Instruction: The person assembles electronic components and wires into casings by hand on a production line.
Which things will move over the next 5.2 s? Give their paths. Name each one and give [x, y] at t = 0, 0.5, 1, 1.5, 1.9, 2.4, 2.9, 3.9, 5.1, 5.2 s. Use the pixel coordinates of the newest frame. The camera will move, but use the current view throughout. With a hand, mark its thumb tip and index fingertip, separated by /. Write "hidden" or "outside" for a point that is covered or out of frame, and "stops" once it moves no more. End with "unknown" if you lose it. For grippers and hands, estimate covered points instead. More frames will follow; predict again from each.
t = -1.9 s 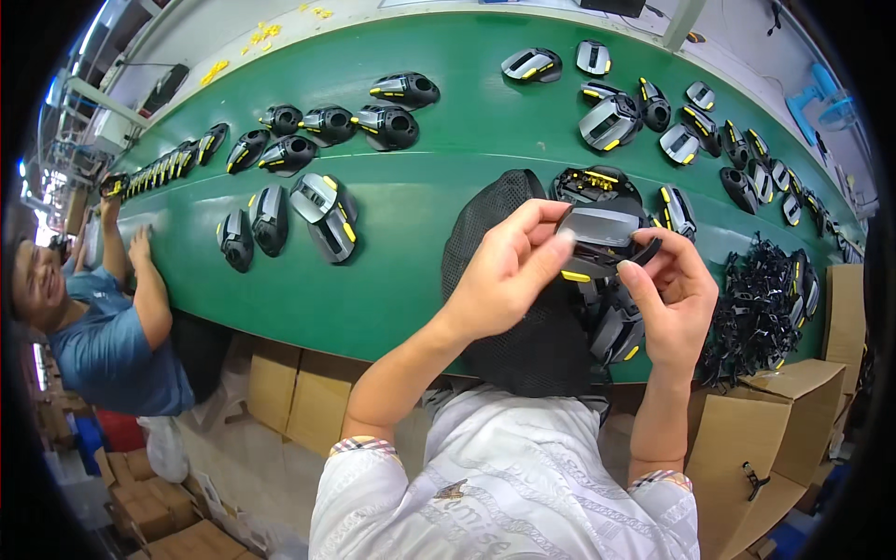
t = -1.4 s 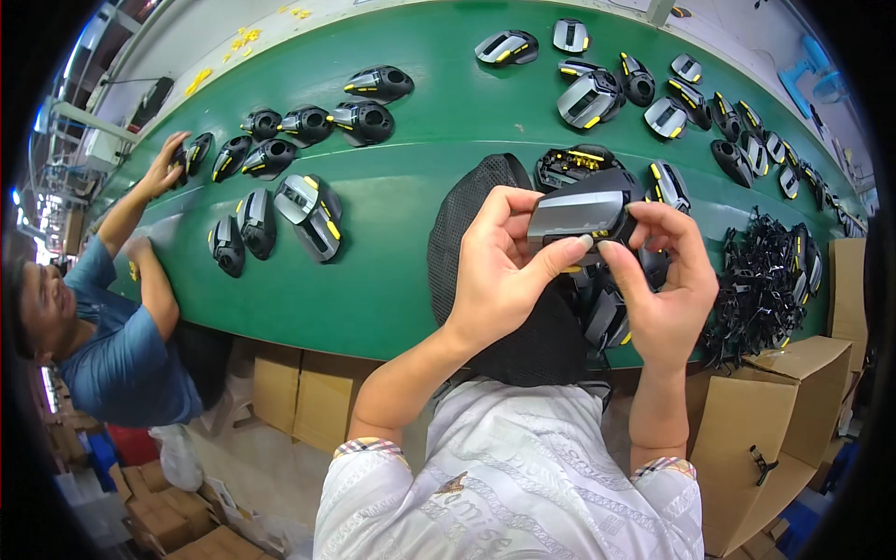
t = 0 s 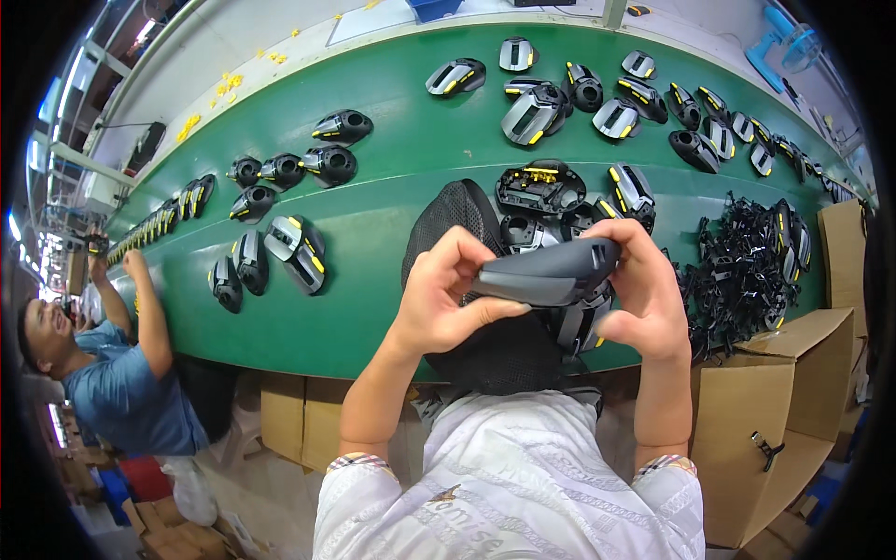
black and grey casing with yellow buttons: [546, 273] [366, 156] [344, 176] stops
black and grey casing with yellow buttons: [455, 77] [455, 77] [455, 77] [435, 59] [459, 175] [519, 262] [523, 265] [542, 261] [508, 256] [431, 145]
small black plastic clip: hidden hidden hidden hidden [692, 252] [589, 291] [567, 268] [587, 278] hidden hidden
left hand: [523, 311]/[498, 267] [335, 149]/[341, 148] [416, 85]/[396, 66] [450, 77]/[409, 53] [413, 190]/[423, 136] [482, 260]/[518, 248] [481, 275]/[507, 251] [542, 310]/[522, 258] [486, 266]/[480, 215] [416, 141]/[409, 120]
right hand: [593, 305]/[596, 239] [723, 245]/[723, 234] [655, 274]/[663, 260] [670, 241]/[676, 224] [711, 241]/[692, 220] [582, 301]/[600, 283] [538, 287]/[576, 287] [565, 303]/[596, 289] [576, 323]/[605, 246] [658, 279]/[683, 238]

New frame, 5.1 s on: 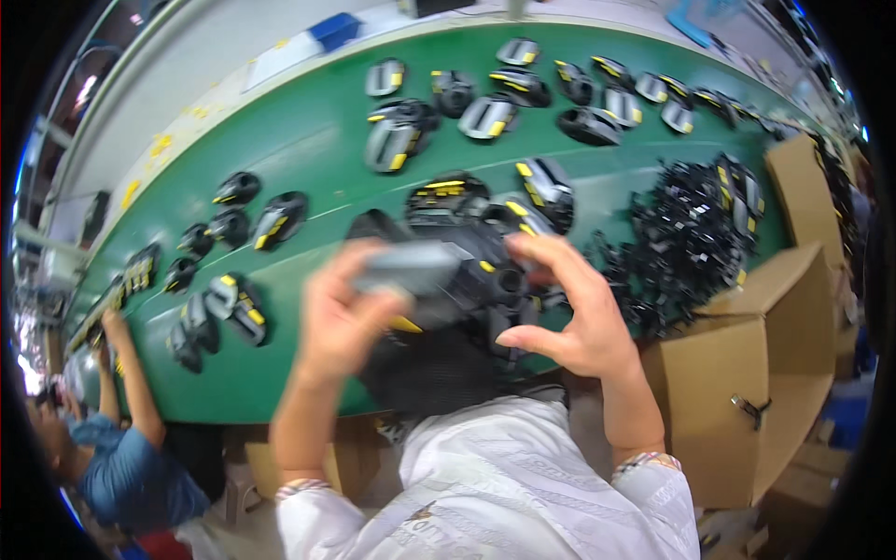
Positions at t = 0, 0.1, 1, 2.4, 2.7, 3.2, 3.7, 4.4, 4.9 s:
black and grey casing with yellow buttons: [420, 280] [336, 179] [282, 150] stops
black and grey casing with yellow buttons: [395, 143] [395, 143] [395, 143] [403, 270] [429, 269] [440, 279] [461, 293] [274, 219] [270, 221]
left hand: [400, 294]/[389, 242] [322, 178]/[317, 156] [403, 89]/[365, 118] [445, 317]/[418, 279] [454, 303]/[428, 291] [463, 317]/[427, 306] [468, 336]/[437, 313] [261, 220]/[255, 227] [341, 128]/[323, 124]
right hand: [507, 334]/[525, 249] [594, 271]/[615, 222] [585, 261]/[593, 232] [465, 285]/[485, 275] [483, 288]/[510, 274] [469, 305]/[505, 249] [509, 327]/[506, 219] [654, 232]/[656, 220] [625, 249]/[637, 240]

